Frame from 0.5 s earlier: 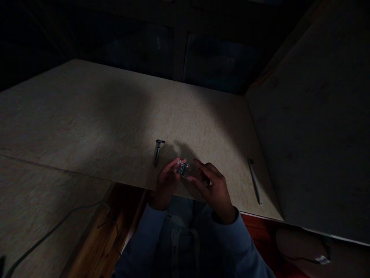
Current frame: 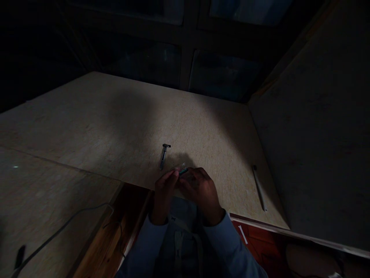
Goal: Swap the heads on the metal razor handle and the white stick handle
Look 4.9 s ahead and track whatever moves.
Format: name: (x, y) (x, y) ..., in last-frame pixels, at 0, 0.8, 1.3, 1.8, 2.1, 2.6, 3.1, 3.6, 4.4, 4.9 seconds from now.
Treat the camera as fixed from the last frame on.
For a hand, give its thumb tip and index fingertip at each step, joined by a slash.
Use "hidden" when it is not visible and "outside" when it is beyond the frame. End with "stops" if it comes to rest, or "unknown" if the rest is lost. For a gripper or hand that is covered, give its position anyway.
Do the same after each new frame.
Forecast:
razor cartridge in clear plastic case: (183, 171) (149, 158) (147, 159) (146, 159) (146, 161) (146, 158) stops
white toothbrush with dark bristles: (260, 188) (260, 188) (262, 187) (222, 184) (176, 168) (171, 161) stops
left hand: (178, 172)/(179, 169) (144, 155)/(147, 159) (141, 157)/(144, 160) (150, 165)/(144, 156) (148, 167)/(141, 157) (148, 163)/(140, 155) (149, 163)/(140, 155) (170, 169)/(170, 161) (210, 174)/(214, 173) (211, 176)/(215, 176)
right hand: (181, 179)/(185, 170) (256, 189)/(254, 182) (257, 187)/(257, 187) (220, 186)/(222, 190) (173, 170)/(181, 169) (168, 159)/(174, 165) (175, 167)/(179, 178) (242, 163)/(236, 171) (239, 165)/(237, 174) (248, 160)/(241, 167)

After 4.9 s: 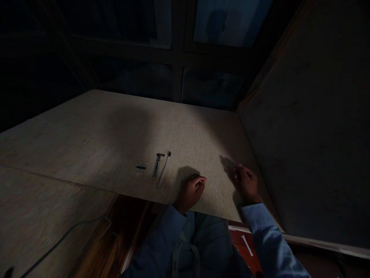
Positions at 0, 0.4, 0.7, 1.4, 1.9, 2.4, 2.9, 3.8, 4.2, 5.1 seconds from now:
metal razor handle: (157, 166) (157, 166) (157, 166) (156, 162) (164, 158) (192, 171) (203, 178) (205, 182) (206, 186) (207, 187)
black razor head with green strip: (161, 154) (161, 154) (161, 154) (160, 155) (167, 146) (190, 153) (205, 161) (210, 168) (214, 174) (215, 176)
left hand: (204, 183)/(208, 182) (203, 184)/(207, 183) (204, 183)/(207, 183) (160, 162)/(157, 162) (166, 159)/(165, 157) (193, 166)/(193, 163) (207, 173)/(204, 169) (209, 173)/(211, 176) (213, 177)/(211, 183) (214, 178)/(214, 185)
right hand: (238, 165)/(233, 171) (239, 166)/(234, 172) (239, 166)/(234, 174) (239, 166)/(233, 173) (238, 166)/(232, 174) (236, 167)/(232, 175) (235, 166)/(230, 175) (231, 171)/(226, 170) (215, 182)/(210, 170) (218, 182)/(213, 172)

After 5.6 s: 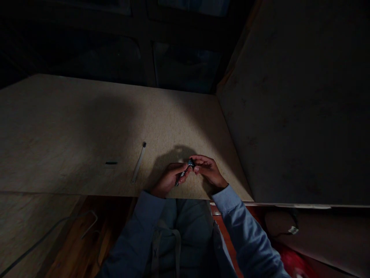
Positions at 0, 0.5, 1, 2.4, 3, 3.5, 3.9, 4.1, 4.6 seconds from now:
metal razor handle: (183, 174) (183, 174) (180, 172) (221, 173) (221, 175) (221, 174) (222, 171) stops
black razor head with green strip: (193, 162) (193, 162) (198, 159) (236, 168) (235, 169) (234, 169) (235, 169) (236, 169) (233, 170)
left hand: (188, 165)/(190, 172) (188, 166)/(190, 173) (184, 160)/(189, 164) (226, 163)/(223, 166) (227, 165)/(225, 169) (224, 164)/(221, 168) (224, 162)/(221, 163) (224, 161)/(221, 165) (186, 172)/(185, 180)
right hand: (193, 169)/(189, 158) (195, 167)/(190, 157) (200, 162)/(196, 155) (231, 173)/(231, 162) (232, 172)/(230, 163) (234, 172)/(231, 164) (234, 171)/(232, 164) (235, 172)/(233, 164) (237, 174)/(234, 168)

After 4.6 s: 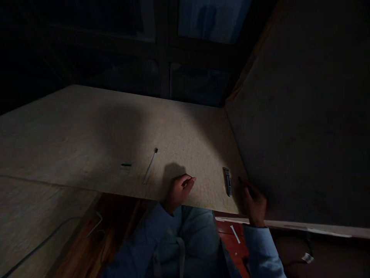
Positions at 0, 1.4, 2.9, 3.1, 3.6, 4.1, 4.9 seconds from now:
black razor head with green strip: (240, 182) (227, 183) (238, 180) (240, 180) (240, 179) (207, 170) (179, 169)
left hand: (194, 179)/(192, 187) (130, 170)/(124, 162) unknown
right hand: (244, 186)/(242, 181) (145, 175)/(143, 174) (243, 185)/(236, 174) (245, 186)/(236, 177) (243, 185)/(239, 180) (211, 178)/(210, 168) (175, 178)/(176, 168)

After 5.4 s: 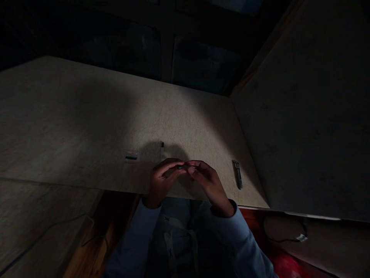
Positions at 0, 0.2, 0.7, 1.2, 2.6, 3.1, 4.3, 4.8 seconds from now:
black razor head with green strip: (182, 167) (162, 164) (152, 160) (157, 160) (189, 165) (186, 166) (190, 168) (190, 167)
white toothbrush with dark bristles: (161, 157) (161, 157) (164, 159) (184, 165) (198, 182) (201, 181) stops
left hand: (183, 169)/(183, 164) (167, 165)/(166, 162) (157, 162)/(155, 156) (152, 159)/(157, 156) (183, 166)/(184, 159) (182, 164)/(184, 160) (185, 167)/(186, 164) (185, 167)/(186, 162)
right hand: (188, 169)/(187, 165) (177, 167)/(178, 165) (162, 166)/(168, 165) (185, 170)/(183, 172) (199, 186)/(194, 192) (201, 184)/(194, 189) (205, 185)/(198, 186) (204, 186)/(197, 186)

